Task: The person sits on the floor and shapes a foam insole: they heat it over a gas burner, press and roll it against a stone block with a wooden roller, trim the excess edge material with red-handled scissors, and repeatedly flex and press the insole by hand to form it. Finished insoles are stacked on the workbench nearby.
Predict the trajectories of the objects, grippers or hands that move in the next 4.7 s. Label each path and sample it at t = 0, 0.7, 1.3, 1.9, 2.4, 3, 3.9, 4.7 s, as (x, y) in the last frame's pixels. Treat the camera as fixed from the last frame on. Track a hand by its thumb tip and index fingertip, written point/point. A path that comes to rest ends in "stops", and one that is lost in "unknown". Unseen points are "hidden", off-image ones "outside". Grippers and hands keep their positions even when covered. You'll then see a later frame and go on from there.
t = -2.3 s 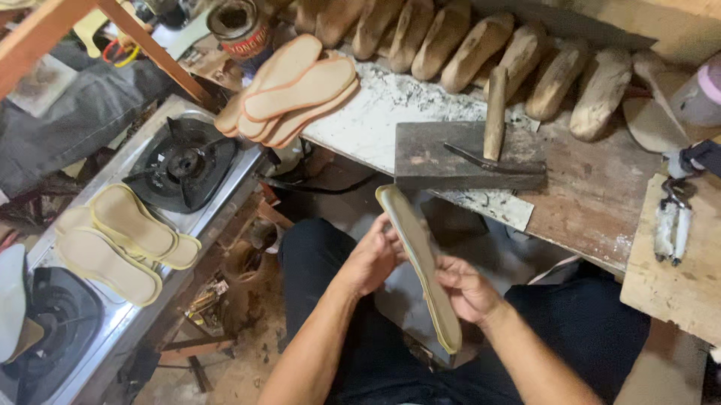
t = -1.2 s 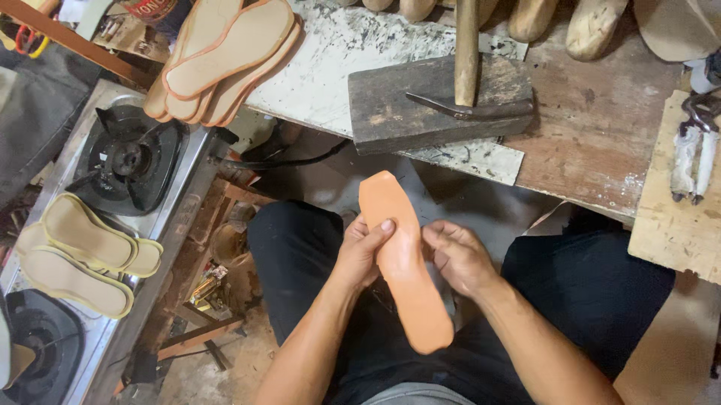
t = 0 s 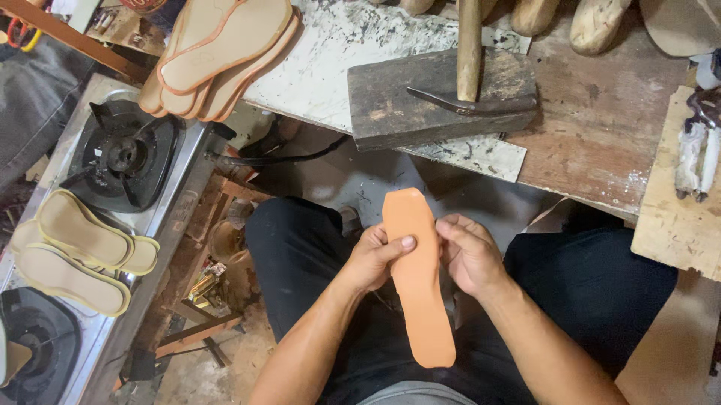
orange and beige foam insole: (418, 277) (427, 290) (423, 295) (423, 289) (417, 278) (402, 265) (389, 214) (359, 205)
left hand: (410, 241)/(420, 229) (423, 246)/(428, 226) (429, 249)/(439, 232) (419, 238)/(431, 222) (408, 219)/(417, 209) (384, 201)/(393, 196) (403, 242)/(404, 230) (374, 225)/(375, 216)
right hand: (443, 221)/(439, 226) (453, 216)/(450, 218) (455, 210)/(446, 218) (458, 218)/(449, 222) (448, 218)/(440, 223) (432, 234)/(423, 239) (432, 244)/(426, 239) (426, 239)/(416, 238)

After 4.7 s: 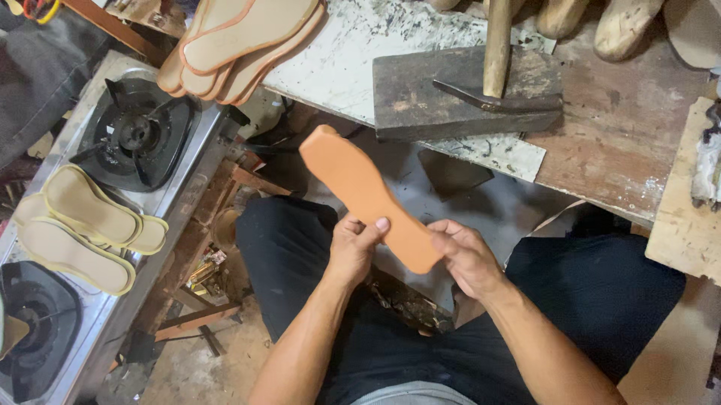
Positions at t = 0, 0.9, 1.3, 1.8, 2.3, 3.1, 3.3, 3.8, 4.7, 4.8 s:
orange and beige foam insole: (370, 200) (366, 210) (380, 202) (380, 240) (379, 242) (414, 248) (421, 251) (417, 251) (431, 284) (433, 283)
left hand: (384, 221)/(385, 212) (387, 229)/(386, 220) (417, 253)/(420, 250) (415, 259)/(415, 251) (411, 261)/(410, 253) (426, 260)/(426, 254) (425, 262)/(425, 255) (428, 264)/(425, 254) (421, 249)/(418, 240) (423, 248)/(422, 238)
right hand: (436, 238)/(426, 236) (437, 239)/(427, 244) (434, 237)/(441, 230) (420, 261)/(423, 251) (424, 259)/(422, 256) (437, 248)/(436, 248) (444, 241)/(437, 244) (437, 252)/(435, 256) (444, 244)/(439, 242) (449, 241)/(440, 240)

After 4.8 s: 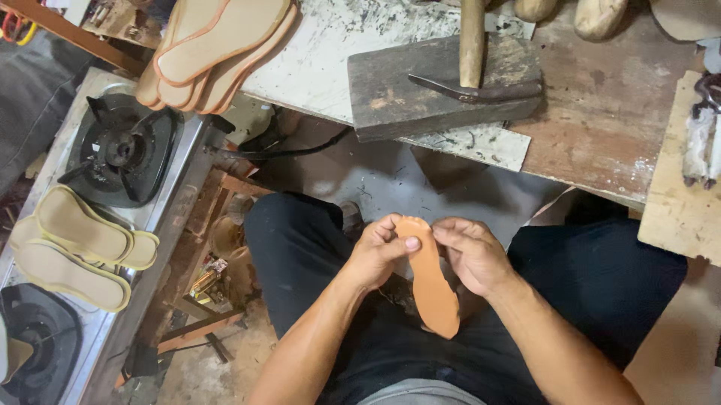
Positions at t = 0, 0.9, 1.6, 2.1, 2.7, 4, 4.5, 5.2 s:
orange and beige foam insole: (428, 276) (425, 274) (417, 271) (405, 277) (400, 267) (387, 228) (374, 219) (359, 201)
left hand: (415, 240)/(414, 230) (420, 241)/(418, 232) (400, 217)/(401, 211) (399, 207)/(409, 201) (375, 193)/(393, 188) (371, 200)/(384, 208) (352, 192)/(367, 199) (390, 228)/(393, 216)
right hand: (442, 231)/(433, 231) (440, 226)/(432, 227) (428, 233)/(423, 229) (425, 229)/(418, 226) (416, 237)/(409, 242) (410, 243)/(411, 240) (408, 244)/(407, 239) (426, 227)/(422, 222)

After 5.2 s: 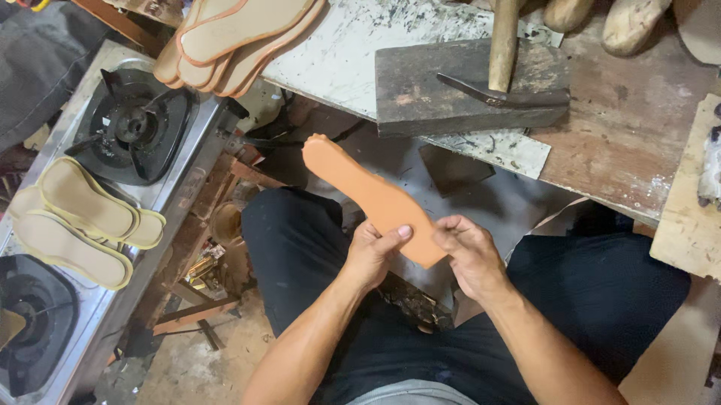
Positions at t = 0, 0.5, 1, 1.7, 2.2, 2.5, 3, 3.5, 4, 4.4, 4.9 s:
orange and beige foam insole: (375, 200) (368, 200) (373, 199) (378, 199) (397, 217) (400, 231) (411, 232) (412, 241) (411, 238) (414, 246) (399, 263)
left hand: (404, 230)/(408, 218) (401, 220)/(403, 210) (399, 213)/(405, 204) (402, 214)/(410, 206) (425, 243)/(428, 287) (427, 263)/(413, 214) (415, 236)/(412, 217) (412, 245)/(409, 231) (416, 244)/(411, 226) (417, 250)/(413, 228) (352, 193)/(373, 176)
right hand: (440, 231)/(436, 226) (438, 234)/(433, 229) (462, 224)/(439, 228) (447, 230)/(442, 223) (460, 221)/(453, 218) (448, 227)/(442, 225) (440, 240)/(435, 233) (446, 236)/(440, 234) (443, 234)/(432, 236) (446, 237)/(435, 240) (406, 273)/(405, 219)

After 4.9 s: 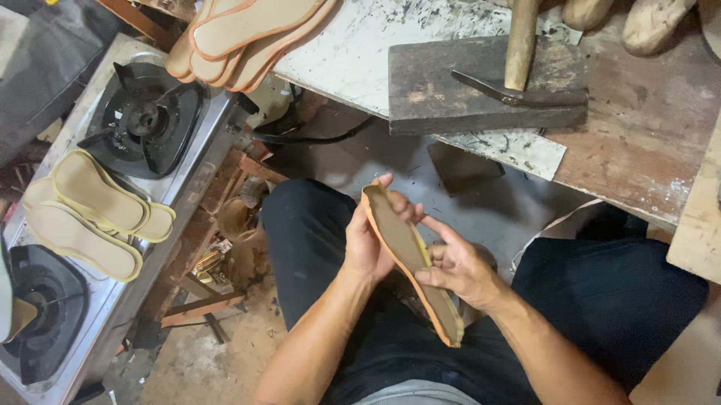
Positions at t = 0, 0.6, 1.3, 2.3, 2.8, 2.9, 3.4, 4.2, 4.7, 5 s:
orange and beige foam insole: (412, 264) (421, 263) (419, 268) (384, 271) (433, 337) (436, 340) (440, 338) (432, 350) (418, 350) (425, 347)
red-handled scissors: hidden hidden hidden outside outside outside outside (532, 366) (538, 367) (519, 360)
left hand: (367, 194)/(388, 177) (377, 190)/(382, 191) (390, 201)/(393, 188) (416, 241)/(425, 234) (458, 259)/(467, 256) (464, 262)/(474, 261) (472, 266)/(484, 265) (463, 292)/(475, 286) (458, 292)/(470, 290) (458, 288)/(470, 283)
right hand: (419, 275)/(418, 220) (420, 272)/(416, 238) (420, 277)/(413, 261) outside unknown

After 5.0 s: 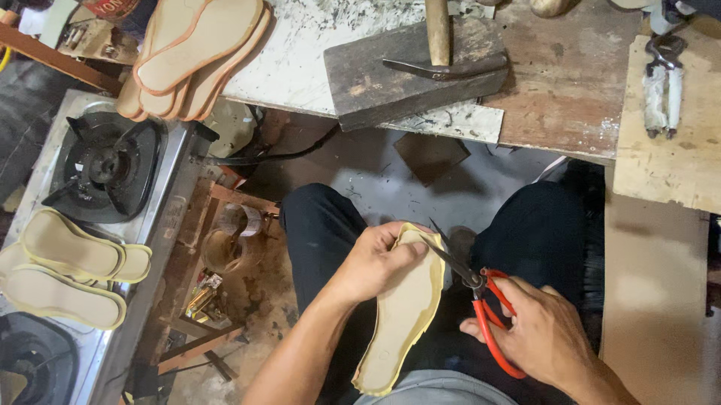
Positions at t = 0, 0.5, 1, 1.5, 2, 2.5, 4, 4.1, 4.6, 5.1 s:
orange and beige foam insole: (402, 308) (398, 319) (381, 326) (383, 328) (389, 324) (410, 331) (390, 334) (388, 337) (379, 341) (376, 320)
red-handled scissors: (479, 292) (478, 295) (490, 306) (493, 307) (492, 299) (492, 257) (481, 304) (484, 308) (496, 322) (500, 329)
left hand: (421, 247)/(433, 242) (421, 253)/(430, 255) (417, 268)/(429, 266) (422, 275)/(432, 276) (418, 260)/(426, 264) (441, 271)/(443, 274) (429, 279)/(440, 278) (430, 282)/(440, 282) (429, 297)/(432, 300) (418, 293)/(418, 302)
right hand: (460, 327)/(483, 271) (460, 329)/(482, 282) (479, 338)/(491, 294) (479, 344)/(493, 294) (476, 336)/(494, 285) (462, 288)/(480, 261) (460, 337)/(481, 291) (462, 340)/(482, 294) (486, 355)/(493, 317) (491, 367)/(502, 343)

